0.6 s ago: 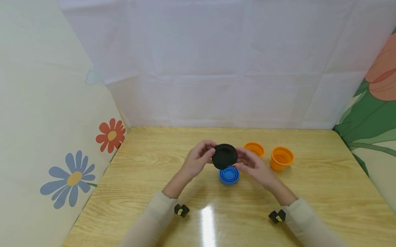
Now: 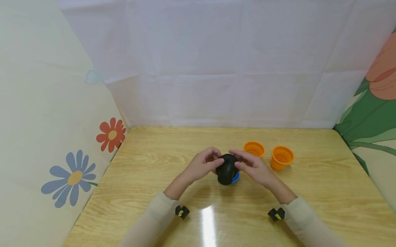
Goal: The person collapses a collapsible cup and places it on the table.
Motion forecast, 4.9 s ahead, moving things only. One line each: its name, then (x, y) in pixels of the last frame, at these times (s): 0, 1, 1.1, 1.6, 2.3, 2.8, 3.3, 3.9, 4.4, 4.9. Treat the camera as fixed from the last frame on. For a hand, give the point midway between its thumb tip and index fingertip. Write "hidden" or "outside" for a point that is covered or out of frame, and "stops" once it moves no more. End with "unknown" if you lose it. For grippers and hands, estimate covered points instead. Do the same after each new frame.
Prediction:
black collapsible cup: (227, 169) (230, 170) (230, 171) (230, 168) (230, 173) (229, 172) (230, 167) (229, 162) (228, 158) (229, 158)
left hand: (210, 158) (213, 160) (213, 161) (214, 159) (214, 167) (213, 167) (213, 161) (211, 154) stops
right hand: (220, 155) (220, 158) (220, 160) (222, 157) (220, 164) (219, 166) (222, 159) (222, 159) (221, 155) (220, 155)

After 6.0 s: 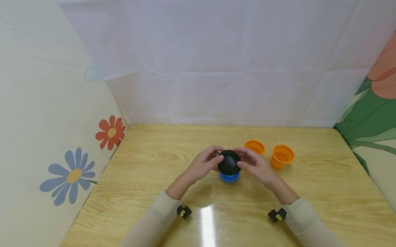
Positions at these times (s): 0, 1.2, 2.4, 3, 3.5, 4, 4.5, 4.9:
left hand: (211, 153) (210, 156) (214, 160) (213, 158) (211, 159) (211, 160) (210, 158) (211, 167)

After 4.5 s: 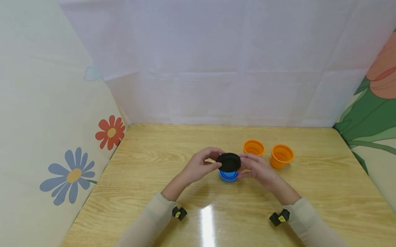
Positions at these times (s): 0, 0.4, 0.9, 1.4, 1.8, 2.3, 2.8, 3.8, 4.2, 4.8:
black collapsible cup: (229, 163) (231, 165) (233, 167) (231, 167) (227, 167) (219, 166) (210, 168) (198, 171) stops
left hand: (210, 158) (211, 166) (211, 173) (206, 160) (202, 158) (198, 160) (189, 162) (179, 164) stops
right hand: (224, 158) (225, 158) (224, 160) (223, 158) (219, 159) (212, 158) (203, 159) (192, 162) (191, 162) (194, 157)

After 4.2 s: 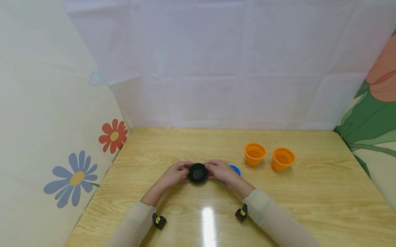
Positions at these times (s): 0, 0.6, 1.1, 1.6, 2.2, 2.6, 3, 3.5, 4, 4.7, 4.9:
orange collapsible cup: (255, 154) (255, 154) (255, 154) (255, 154) (255, 154) (255, 154) (255, 154) (255, 154) (249, 159) (237, 171) (236, 172)
left hand: (179, 167) (178, 165) (181, 153) (199, 148) (220, 146) (233, 150) (235, 151) (237, 150) (231, 149) (220, 160) (218, 161)
right hand: (192, 165) (195, 160) (210, 156) (229, 150) (244, 148) (243, 150) (242, 151) (243, 153) (237, 153) (228, 162) (226, 162)

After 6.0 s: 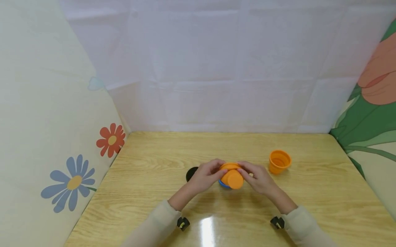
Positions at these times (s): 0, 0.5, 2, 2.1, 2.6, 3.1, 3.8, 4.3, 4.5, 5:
orange collapsible cup: (232, 176) (232, 173) (231, 163) (231, 163) (230, 162) (230, 162) (230, 162) (230, 163) (230, 162) (229, 166)
left hand: (215, 168) (214, 168) (212, 160) stops
right hand: (223, 167) (224, 164) (223, 160) (223, 159) (221, 158) (221, 160) (219, 160) (219, 161) (220, 161) (223, 158)

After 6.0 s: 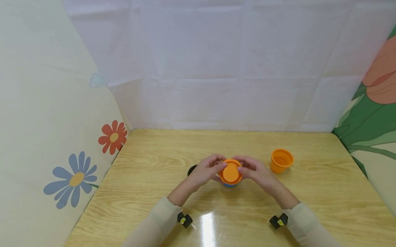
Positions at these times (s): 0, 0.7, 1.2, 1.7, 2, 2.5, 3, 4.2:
orange collapsible cup: (231, 172) (231, 175) (231, 173) (232, 169) (232, 168) (232, 161) (232, 161) (230, 167)
left hand: (215, 162) (216, 168) (216, 166) (215, 161) (215, 160) (213, 154) (214, 155) (211, 157)

